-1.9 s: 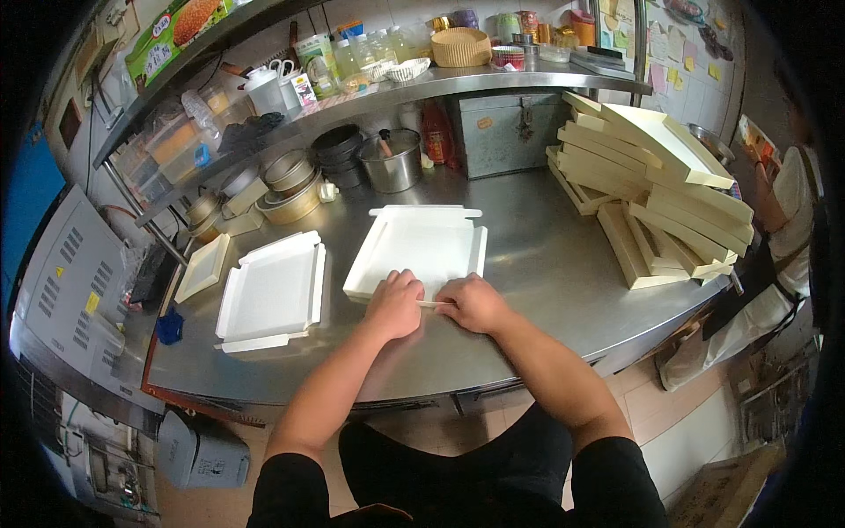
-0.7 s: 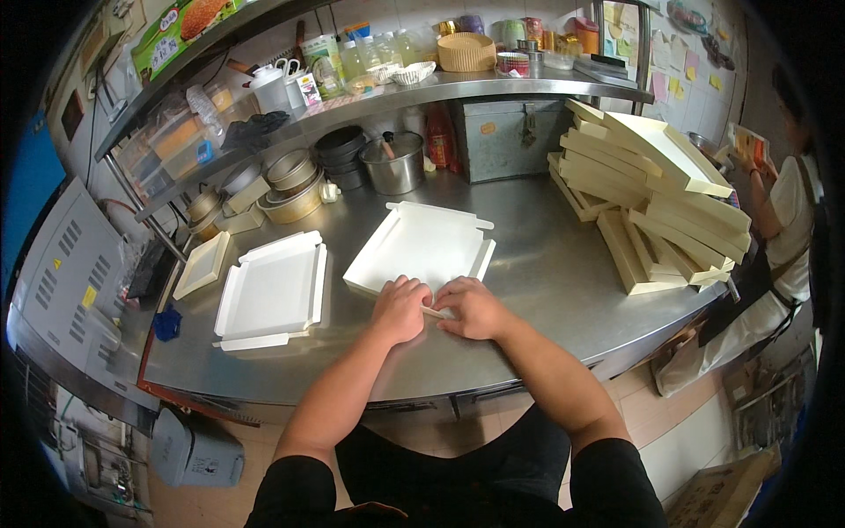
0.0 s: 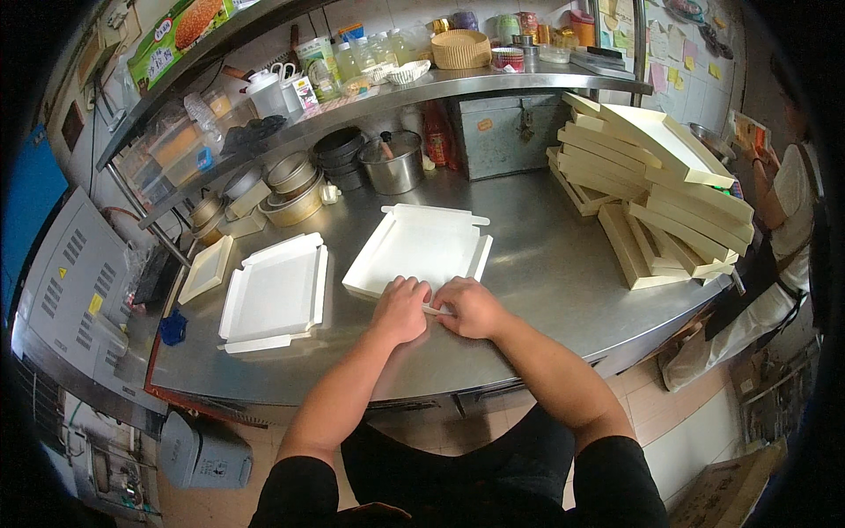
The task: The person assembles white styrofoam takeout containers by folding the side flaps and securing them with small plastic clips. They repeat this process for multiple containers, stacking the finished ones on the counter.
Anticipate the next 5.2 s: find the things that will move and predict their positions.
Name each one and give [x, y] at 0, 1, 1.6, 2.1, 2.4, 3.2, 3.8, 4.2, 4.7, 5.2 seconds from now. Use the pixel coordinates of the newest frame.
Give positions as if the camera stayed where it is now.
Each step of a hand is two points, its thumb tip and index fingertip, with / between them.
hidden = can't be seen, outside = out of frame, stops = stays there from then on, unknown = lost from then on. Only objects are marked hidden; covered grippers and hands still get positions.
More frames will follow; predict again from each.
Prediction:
white and cream paper tray: [420, 256] [421, 256] [420, 256] [410, 253] [427, 254] [446, 262] [447, 260] [432, 259] stops
left hand: [414, 306]/[423, 299] [415, 305]/[422, 301] [410, 305]/[417, 301] [422, 304]/[412, 298] [428, 313]/[421, 304] [442, 336]/[428, 305] [436, 335]/[420, 313] [427, 334]/[421, 311] [426, 335]/[425, 310] [427, 335]/[424, 322]
right hand: [445, 320]/[438, 308] [441, 321]/[435, 307] [449, 324]/[441, 301] [452, 304]/[449, 290] [451, 301]/[449, 294] [448, 329]/[441, 304] [445, 334]/[437, 317] [442, 330]/[436, 321] [438, 338]/[436, 327] [439, 336]/[437, 324]

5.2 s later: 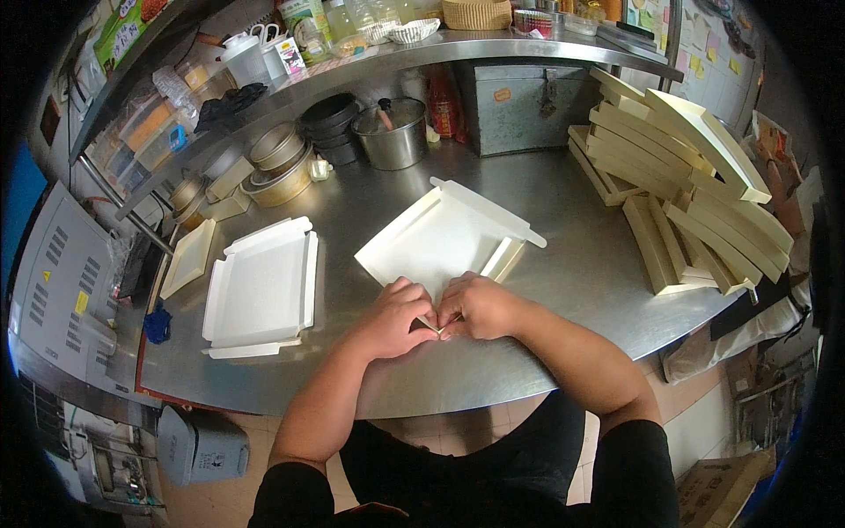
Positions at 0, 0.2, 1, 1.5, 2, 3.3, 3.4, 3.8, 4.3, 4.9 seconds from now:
white and cream paper tray: [441, 251] [439, 250] [450, 254] [430, 257] [431, 245] [446, 232] [444, 233] [436, 240] [411, 256] [406, 261]
left hand: [433, 337]/[429, 322] [430, 338]/[425, 326] [415, 303]/[420, 302] [406, 310]/[390, 294] [396, 298]/[390, 291] [421, 290]/[422, 282] [426, 298]/[424, 289] [422, 314]/[420, 299] [407, 338]/[413, 313] [406, 341]/[410, 323]
right hand: [446, 339]/[444, 326] [446, 340]/[442, 324] [448, 317]/[460, 316] [472, 307]/[481, 252] [480, 258]/[491, 252] [444, 290]/[440, 283] [444, 294]/[440, 285] [444, 310]/[441, 299] [448, 331]/[444, 320] [455, 333]/[446, 318]

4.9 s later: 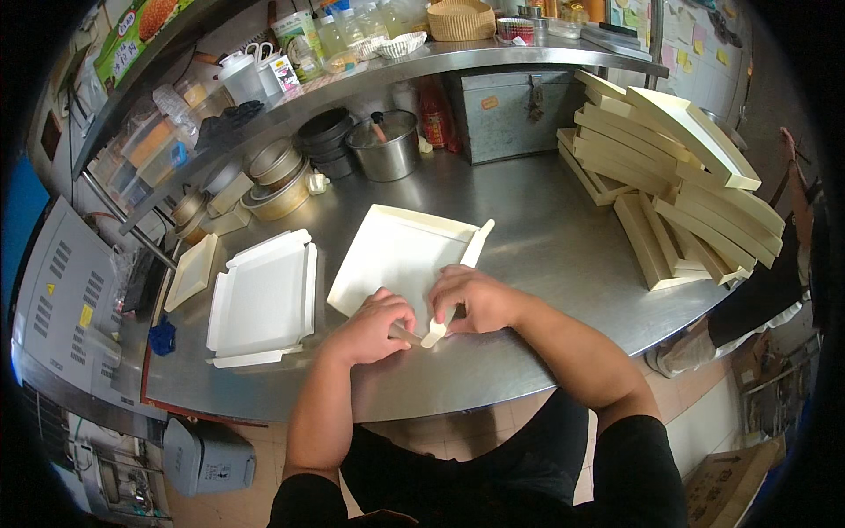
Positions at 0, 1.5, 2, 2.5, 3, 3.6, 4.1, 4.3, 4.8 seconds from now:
left hand: [405, 345]/[408, 328] [432, 347]/[427, 340] [440, 346]/[431, 332] [414, 314]/[407, 310] [405, 322]/[407, 313] [429, 306]/[416, 304] [415, 307]/[402, 307] [425, 325]/[415, 320] [422, 351]/[428, 336]
right hand: [452, 337]/[443, 322] [447, 340]/[444, 324] [449, 335]/[447, 322] [453, 310]/[455, 297] [462, 337]/[432, 303] [444, 305]/[435, 284] [441, 309]/[434, 287] [445, 317]/[433, 299] [450, 332]/[434, 309]

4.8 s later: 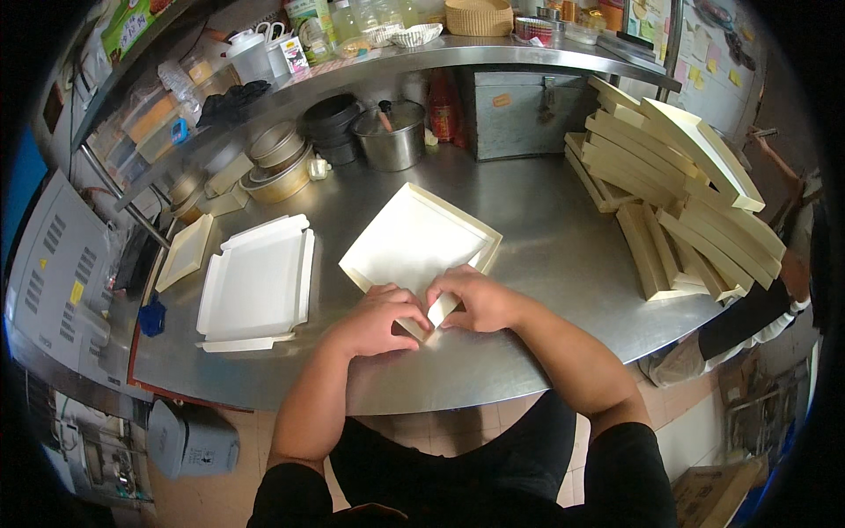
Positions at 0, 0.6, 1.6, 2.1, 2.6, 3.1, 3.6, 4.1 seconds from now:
white and cream paper tray: [419, 255] [416, 249] [421, 255] [424, 255] [440, 246] [355, 196] [175, 238] [188, 238]
left hand: [416, 345]/[423, 330] [425, 323]/[415, 313] [418, 328]/[418, 314] [420, 332]/[419, 325] [427, 332]/[421, 316] [344, 269]/[338, 261] [208, 259]/[190, 244] [262, 348]/[267, 330]
right hand: [447, 328]/[432, 303] [444, 318]/[433, 296] [441, 335]/[434, 329] [442, 334]/[435, 322] [440, 320]/[439, 308] [457, 276]/[453, 274] [447, 281]/[442, 278] [446, 280]/[443, 276]

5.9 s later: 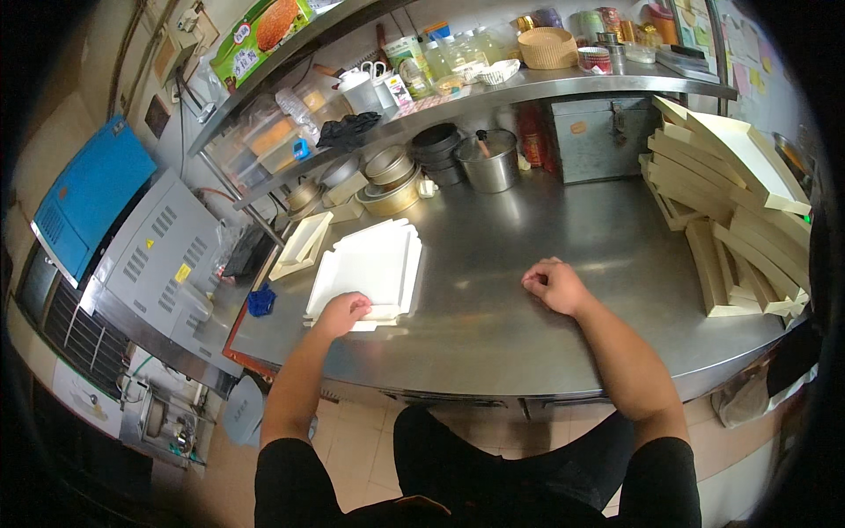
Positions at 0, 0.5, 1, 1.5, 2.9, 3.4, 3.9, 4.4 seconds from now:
white and cream paper tray: [364, 271] [466, 256] [496, 244] [511, 235] [521, 238] [509, 254] stops
left hand: [366, 311]/[365, 309] [489, 278]/[488, 269] [508, 287]/[520, 270] [516, 272]/[511, 270] [520, 302]/[515, 294] [506, 332]/[512, 313] stops
right hand: [528, 285]/[528, 282] [536, 264]/[530, 250] [552, 272]/[550, 265] [545, 270]/[546, 265] [528, 308]/[529, 298] [527, 323]/[529, 315] [527, 328]/[525, 307] [528, 333]/[526, 320]

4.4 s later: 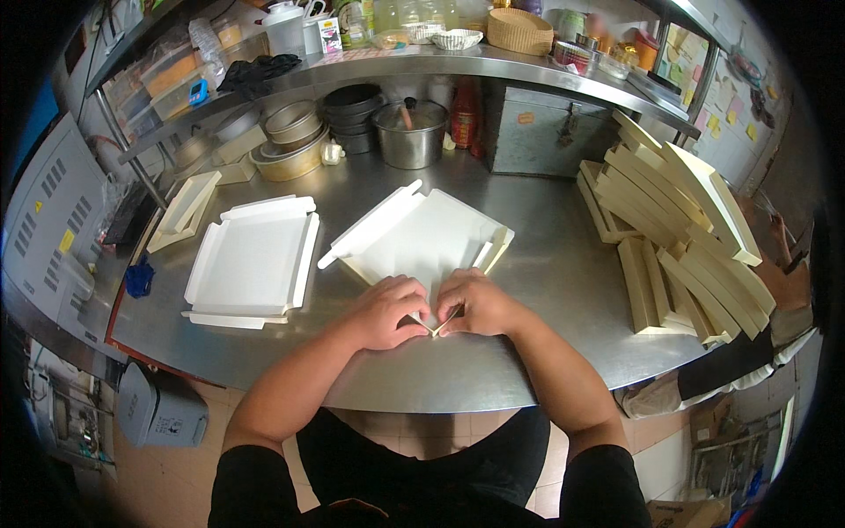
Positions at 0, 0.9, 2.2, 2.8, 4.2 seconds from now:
white and cream paper tray: [422, 251] [419, 238] [447, 249] [442, 264] [447, 253]
left hand: [425, 332]/[422, 318] [397, 295]/[400, 289] [421, 312]/[410, 311] [399, 317]/[394, 289] [401, 298]/[408, 291]
right hand: [444, 337]/[443, 323] [448, 307]/[453, 301] [469, 298]/[474, 292] [451, 343]/[453, 331] [453, 313]/[465, 307]

